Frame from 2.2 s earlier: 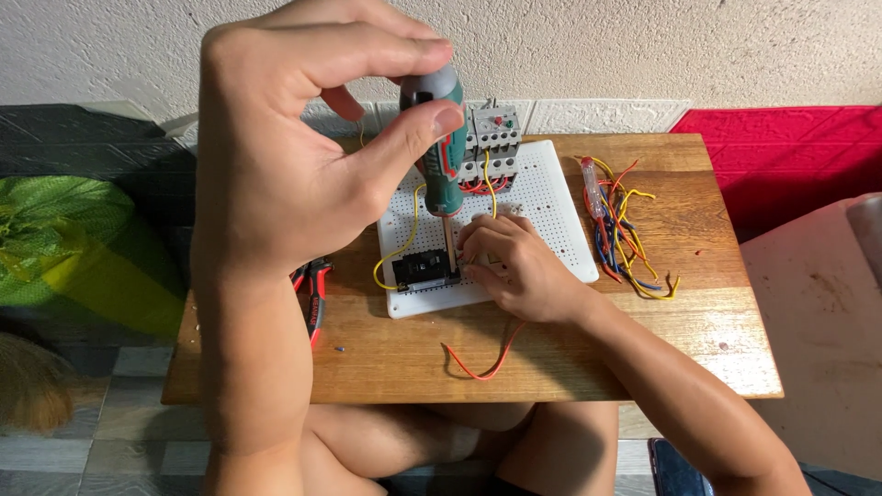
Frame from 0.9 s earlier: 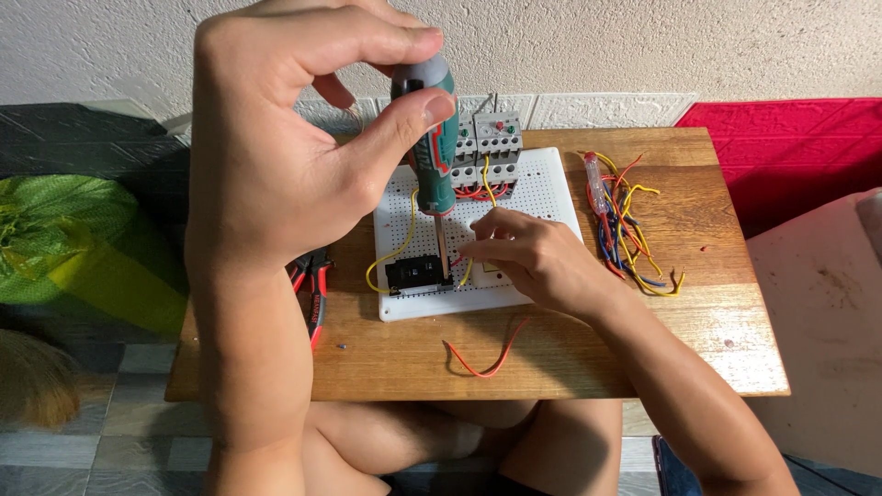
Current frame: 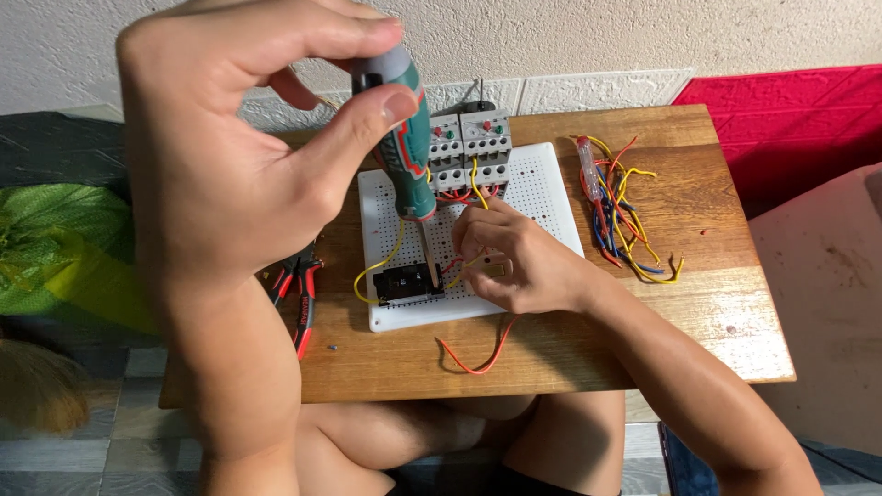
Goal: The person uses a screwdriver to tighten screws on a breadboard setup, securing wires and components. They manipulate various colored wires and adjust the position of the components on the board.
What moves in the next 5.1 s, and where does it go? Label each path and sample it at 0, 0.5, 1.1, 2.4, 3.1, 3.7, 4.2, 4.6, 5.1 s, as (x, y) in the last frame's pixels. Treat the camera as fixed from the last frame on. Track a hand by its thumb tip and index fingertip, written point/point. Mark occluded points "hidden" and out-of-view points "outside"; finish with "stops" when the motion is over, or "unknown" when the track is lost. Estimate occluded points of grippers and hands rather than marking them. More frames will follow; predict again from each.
green and grey screwdriver: (407, 158) (406, 158) (404, 163) (390, 170) (383, 176) (380, 177) (376, 178) (381, 168) (411, 164)
white breadboard with components: (470, 234) (467, 235) (463, 238) (449, 249) (443, 253) (442, 254) (443, 254) (446, 247) (464, 216)
short yellow wire: (458, 277) hidden hidden hidden hidden hidden (432, 307) hidden hidden
short red wire: (451, 265) (449, 266) (448, 270) (427, 282) hidden hidden (427, 286) (428, 276) (448, 243)
left hand: (416, 82)/(393, 50) (414, 81)/(386, 46) (417, 86)/(389, 58) (404, 95)/(389, 58) (391, 104)/(377, 63) (391, 106)/(377, 69) (388, 109)/(377, 73) (395, 93)/(389, 50) (444, 91)/(433, 44)
right hand: (464, 272)/(476, 272) (460, 277)/(470, 278) (456, 282)/(474, 285) (441, 289)/(445, 288) (435, 299)/(438, 296) (430, 306)/(436, 305) (429, 320)/(432, 296) (436, 305)/(436, 286) (449, 271)/(461, 258)

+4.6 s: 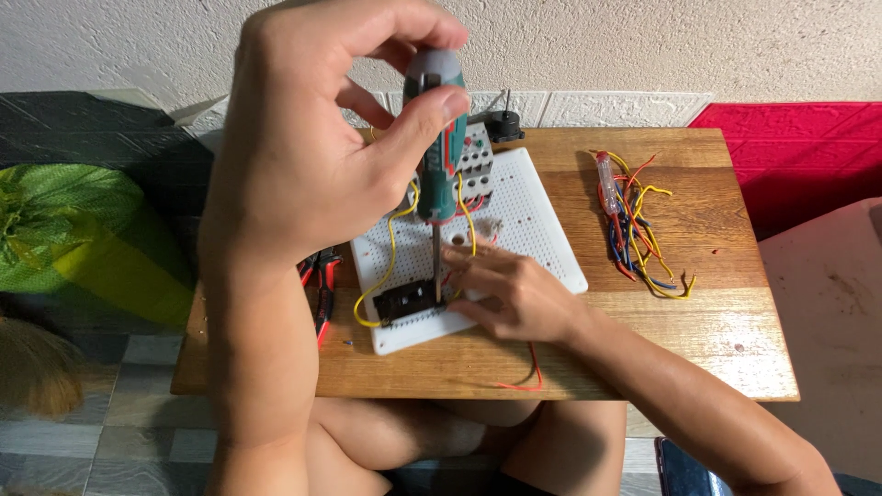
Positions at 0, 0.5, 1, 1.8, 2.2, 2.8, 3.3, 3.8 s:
green and grey screwdriver: (437, 163) (469, 160) (458, 154) (443, 156) (436, 158) (445, 132) (434, 168) (435, 128)
white breadboard with components: (467, 248) (486, 219) stops
short red wire: (448, 276) (469, 244) (465, 244) hidden hidden hidden hidden hidden
left hand: (457, 92)/(459, 51) (511, 93)/(504, 48) (460, 88)/(492, 43) (462, 90)/(472, 53) (437, 100)/(470, 9) (537, 104)/(490, 76) (452, 122)/(490, 59) (519, 105)/(460, 84)
right hand: (454, 304)/(454, 286) (467, 272)/(480, 259) (483, 264)/(474, 262) (468, 261)/(470, 265) stops

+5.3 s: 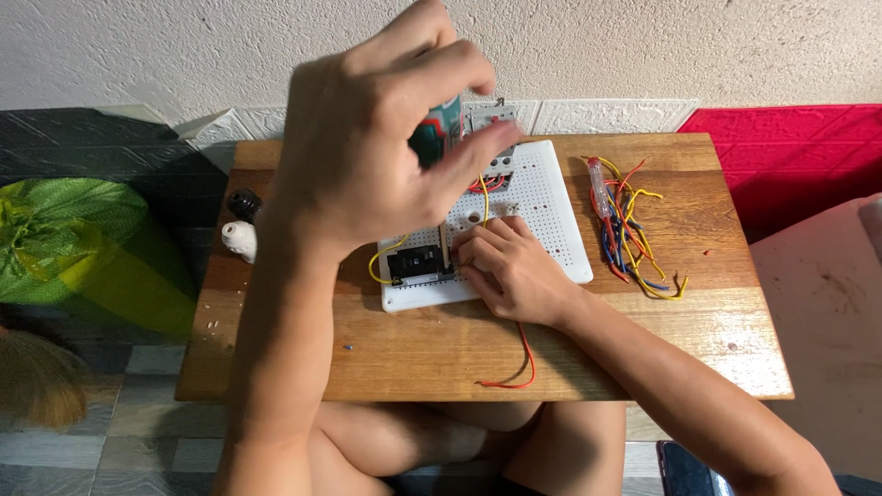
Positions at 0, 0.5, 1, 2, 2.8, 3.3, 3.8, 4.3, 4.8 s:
green and grey screwdriver: (434, 142) (455, 115) (422, 179) (407, 265) (407, 266) (407, 267) (410, 267) (411, 266) (297, 200)
left hand: (503, 143)/(469, 104) (525, 89)/(467, 51) (442, 189)/(443, 164) (427, 280)/(428, 250) (427, 281)/(428, 250) (426, 281)/(428, 255) (427, 279)/(431, 250) (431, 281)/(434, 248) (290, 78)/(283, 118)
right hand: (464, 265)/(468, 268) (462, 266)/(467, 267) (458, 276)/(460, 274) (465, 259)/(465, 263) (473, 261)/(474, 260) (482, 257)/(471, 253) (462, 262)/(471, 268) stops

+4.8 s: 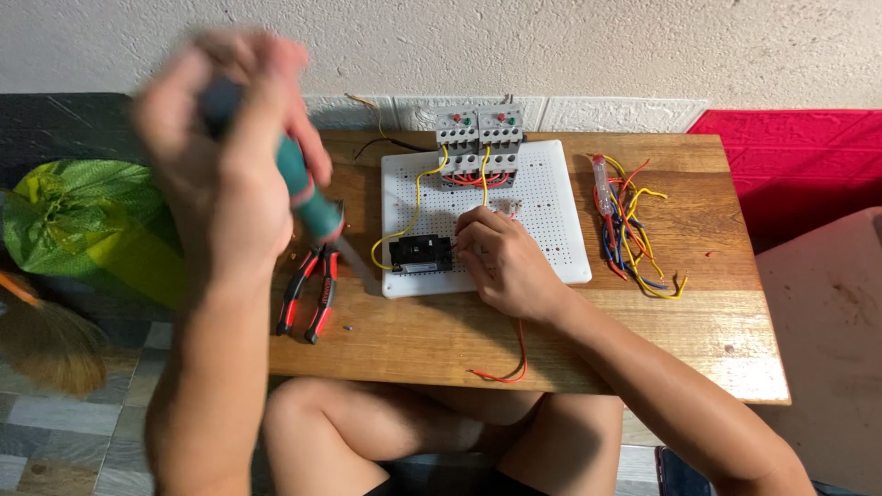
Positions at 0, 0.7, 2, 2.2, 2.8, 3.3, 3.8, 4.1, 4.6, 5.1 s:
green and grey screwdriver: (294, 172) (414, 158) (416, 134) (421, 133) (428, 135) (434, 141) (409, 103) (434, 143) (421, 114) (424, 73)
left hand: (289, 59)/(283, 97) (426, 19)/(413, 71) (433, 70)/(454, 35) (476, 78)/(444, 12) (459, 86)/(458, 32) (458, 90)/(479, 42) (469, 72)/(450, 48) (456, 89)/(493, 34) (471, 88)/(488, 60) (511, 106)/(453, 97)

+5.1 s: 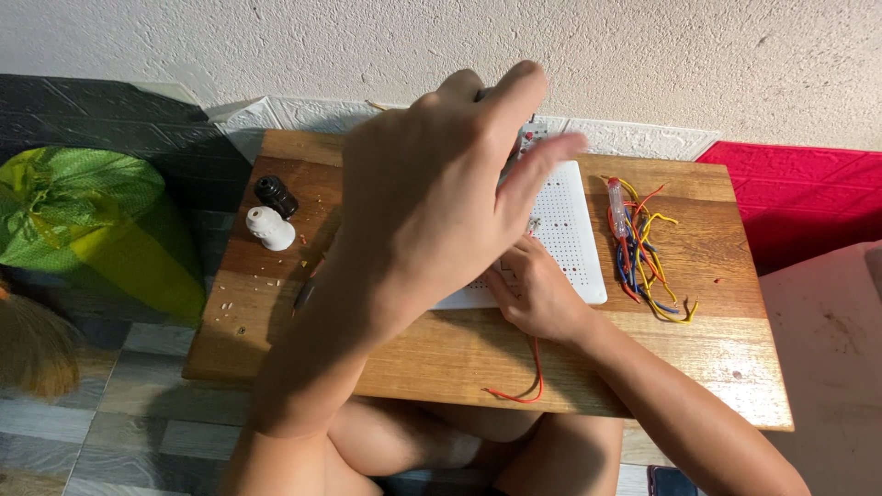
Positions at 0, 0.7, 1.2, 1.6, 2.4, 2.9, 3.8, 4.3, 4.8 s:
green and grey screwdriver: (489, 96) (496, 137) (503, 189) (516, 130) (498, 125) (512, 176) (493, 162) (519, 155) (498, 140)
left hand: (577, 136)/(516, 122) (571, 115)/(502, 110) (561, 189)/(628, 177) (566, 103)/(539, 101) (550, 97)/(510, 97) (580, 196)/(618, 165) (545, 171)/(599, 117) (572, 183)/(559, 141) (560, 155)/(515, 120)

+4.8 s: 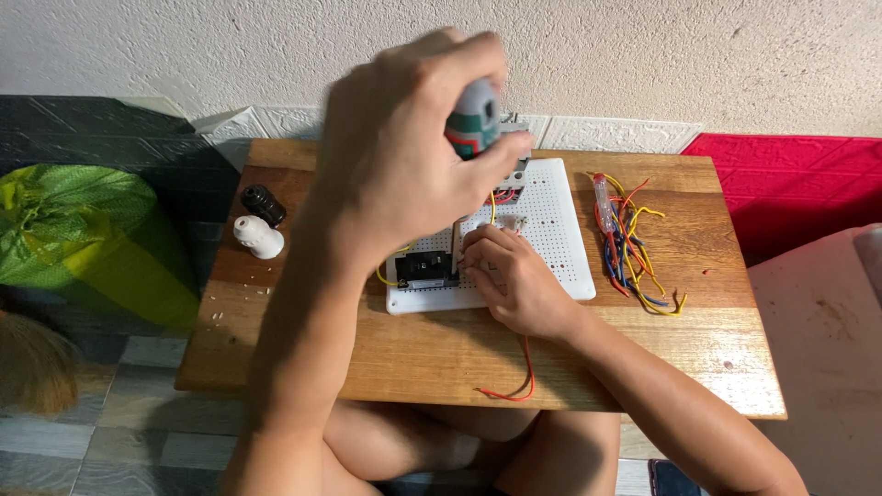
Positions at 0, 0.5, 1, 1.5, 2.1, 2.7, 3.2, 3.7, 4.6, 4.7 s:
green and grey screwdriver: (470, 138) (472, 171) (473, 152) (461, 148) (469, 169) (482, 133) (460, 165) (468, 156) (477, 128) (480, 125)
left hand: (533, 151)/(484, 117) (524, 202)/(515, 131) (523, 148)/(494, 142) (547, 156)/(507, 122) (511, 201)/(562, 169) (530, 121)/(537, 108) (531, 170)/(566, 147) (536, 133)/(536, 122) (529, 114)/(489, 101) (524, 121)/(501, 111)

